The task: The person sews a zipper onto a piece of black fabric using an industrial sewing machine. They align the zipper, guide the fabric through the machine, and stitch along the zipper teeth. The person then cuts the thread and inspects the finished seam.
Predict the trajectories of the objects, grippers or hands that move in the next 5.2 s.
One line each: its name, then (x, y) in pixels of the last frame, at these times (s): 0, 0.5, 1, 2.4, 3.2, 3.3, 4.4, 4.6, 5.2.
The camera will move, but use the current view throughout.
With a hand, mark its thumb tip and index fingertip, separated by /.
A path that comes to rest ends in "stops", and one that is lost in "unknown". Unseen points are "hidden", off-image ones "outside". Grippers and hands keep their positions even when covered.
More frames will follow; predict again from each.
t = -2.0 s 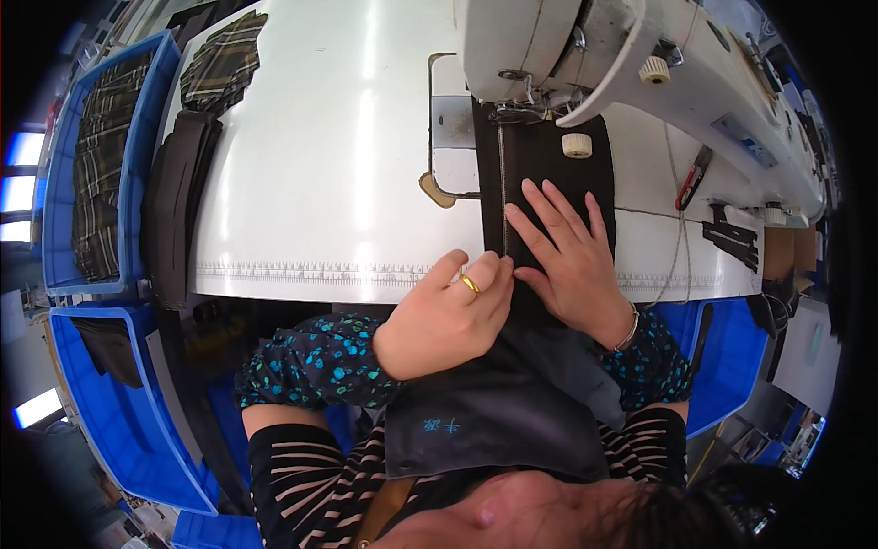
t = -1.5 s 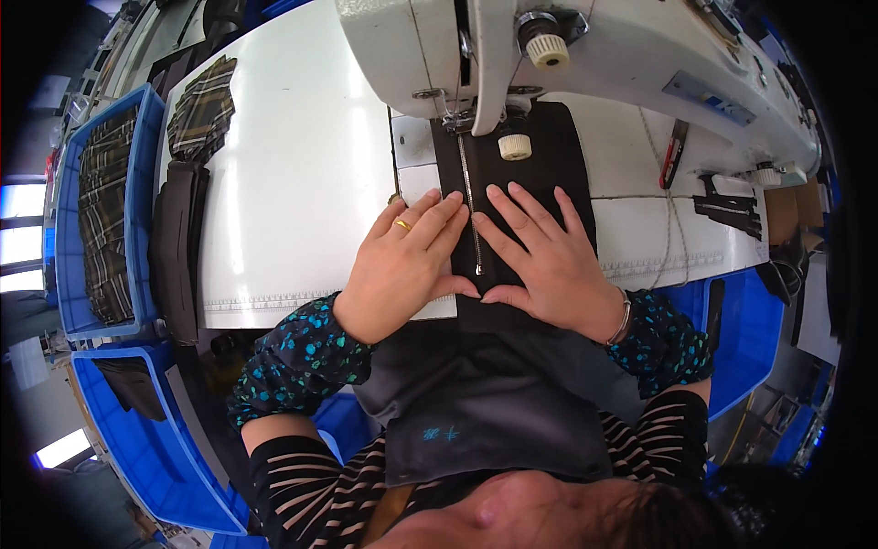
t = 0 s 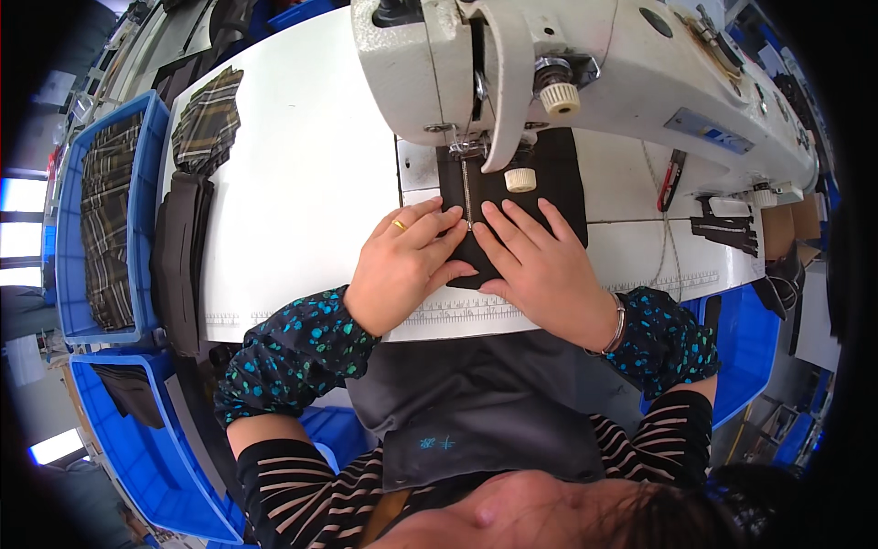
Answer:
black fabric panel with zipper: (508, 192) (505, 169) (502, 184) (496, 162) (490, 171) (488, 168) (521, 204) stops
left hand: (463, 272)/(462, 225) (462, 228)/(460, 184) (469, 220)/(463, 182) (461, 212)/(459, 179) (459, 203)/(458, 170) (460, 200)/(456, 169) (470, 234)/(452, 172) (472, 238)/(454, 177) (467, 231)/(448, 168)
right hand: (491, 291)/(481, 225) (489, 254)/(480, 190) (509, 202)/(490, 176) (483, 208)/(475, 169) (482, 200)/(481, 172) (483, 200)/(486, 176) (481, 225)/(486, 186) (481, 222)/(485, 177) (480, 216)/(485, 176)

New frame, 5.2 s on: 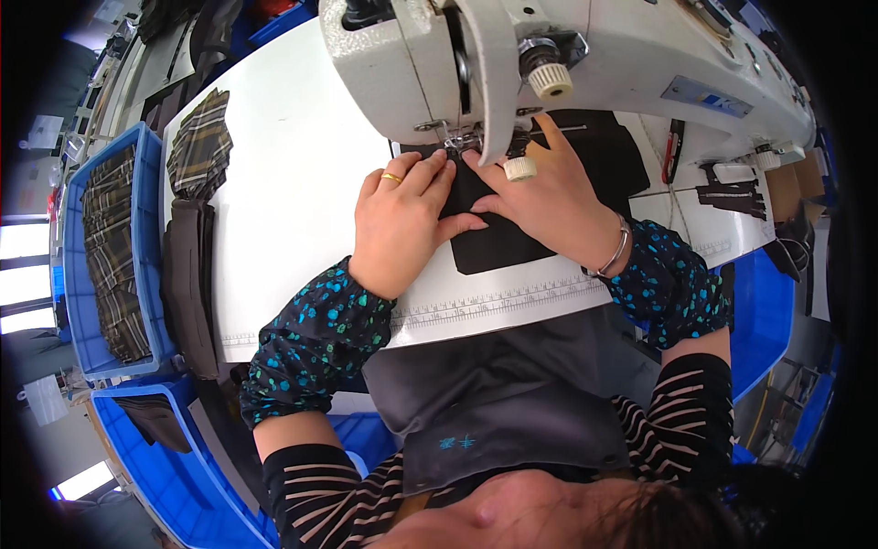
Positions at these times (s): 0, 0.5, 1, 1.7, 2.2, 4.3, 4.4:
black fabric panel with zipper: (521, 187) (522, 185) (519, 188) (519, 183) (525, 199) (517, 294) (518, 297)
left hand: (472, 225)/(445, 163) (471, 223)/(442, 163) (472, 226)/(442, 163) (473, 223)/(440, 160) (469, 224)/(438, 161) (477, 364)/(466, 314) (472, 366)/(462, 319)
right hand: (483, 208)/(484, 168) (479, 210)/(483, 174) (477, 209)/(484, 173) (475, 204)/(482, 171) (529, 104)/(522, 94) unknown

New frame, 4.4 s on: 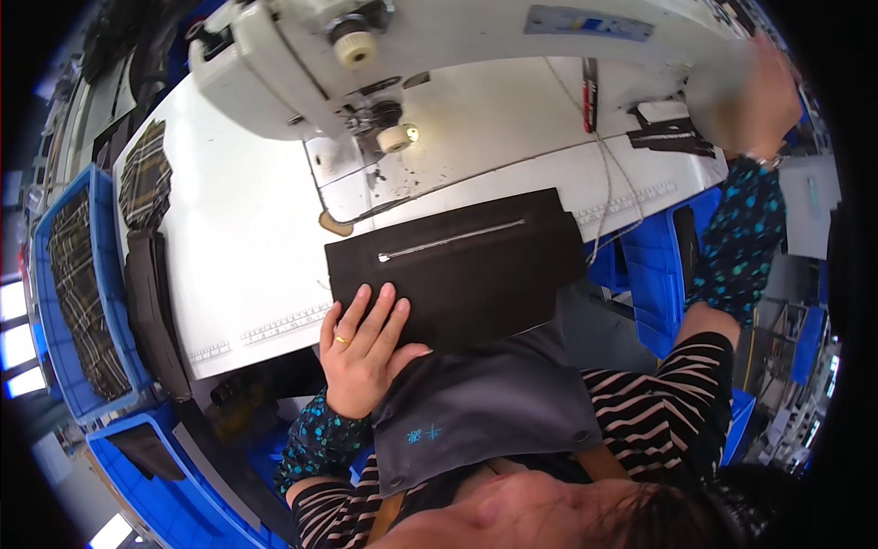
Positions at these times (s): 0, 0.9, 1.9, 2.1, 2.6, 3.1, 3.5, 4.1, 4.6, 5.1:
black fabric panel with zipper: (457, 272) (462, 270) (451, 284) (455, 277) (455, 291) (455, 299) (466, 291) (418, 286) (396, 307) (394, 307)
red and black thread snips: (590, 95) (506, 166) (375, 219) (412, 184) (404, 217) (404, 230) (590, 87) stops
left hand: (423, 347)/(402, 301) (404, 256)/(353, 224) (409, 269)/(372, 274) (411, 268)/(374, 273) (421, 284)/(389, 271) (424, 292)/(409, 259) (420, 285)/(400, 254) (365, 270)/(318, 225) (418, 278)/(433, 275) (424, 275)/(432, 270)
right hand: (752, 36)/(751, 33) (537, 173)/(526, 161) (398, 219)/(409, 202) (429, 194)/(448, 180) (426, 219)/(436, 206) (426, 235)/(438, 218) (585, 107)/(605, 95) (500, 251)/(509, 243) (481, 258)/(476, 253) (471, 253)/(473, 246)

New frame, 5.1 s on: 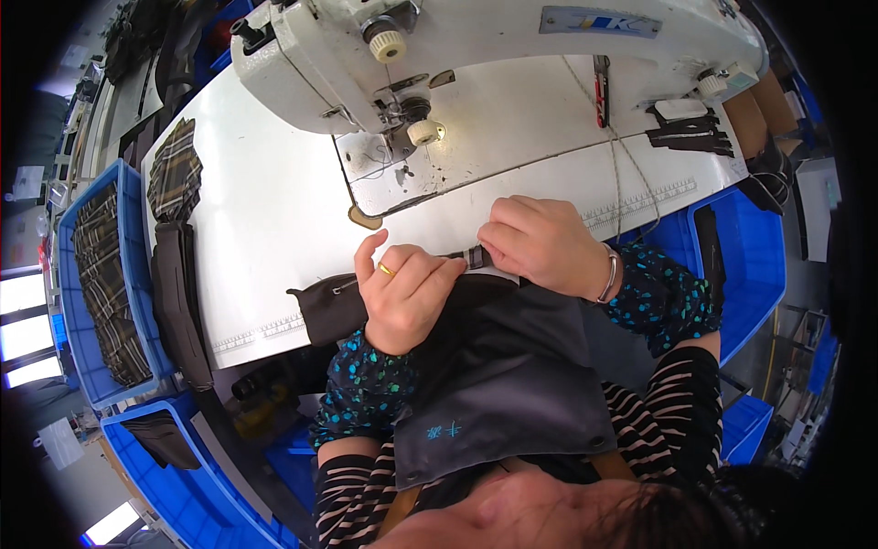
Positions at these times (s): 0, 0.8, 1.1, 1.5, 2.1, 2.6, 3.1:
black fabric panel with zipper: (418, 299) (418, 279) (419, 280) (421, 293) (422, 297) (416, 283) (442, 283)
left hand: (448, 269)/(456, 264) (437, 236)/(439, 216) (436, 238)/(436, 216) (435, 268)/(441, 272) (443, 274)/(447, 277) (445, 235)/(442, 228) (454, 245)/(452, 225)
right hand: (494, 248)/(496, 240) (474, 222)/(472, 237) (476, 224)/(475, 237) (475, 247)/(471, 260) (481, 249)/(477, 265) (480, 214)/(479, 234) (481, 270)/(479, 221)

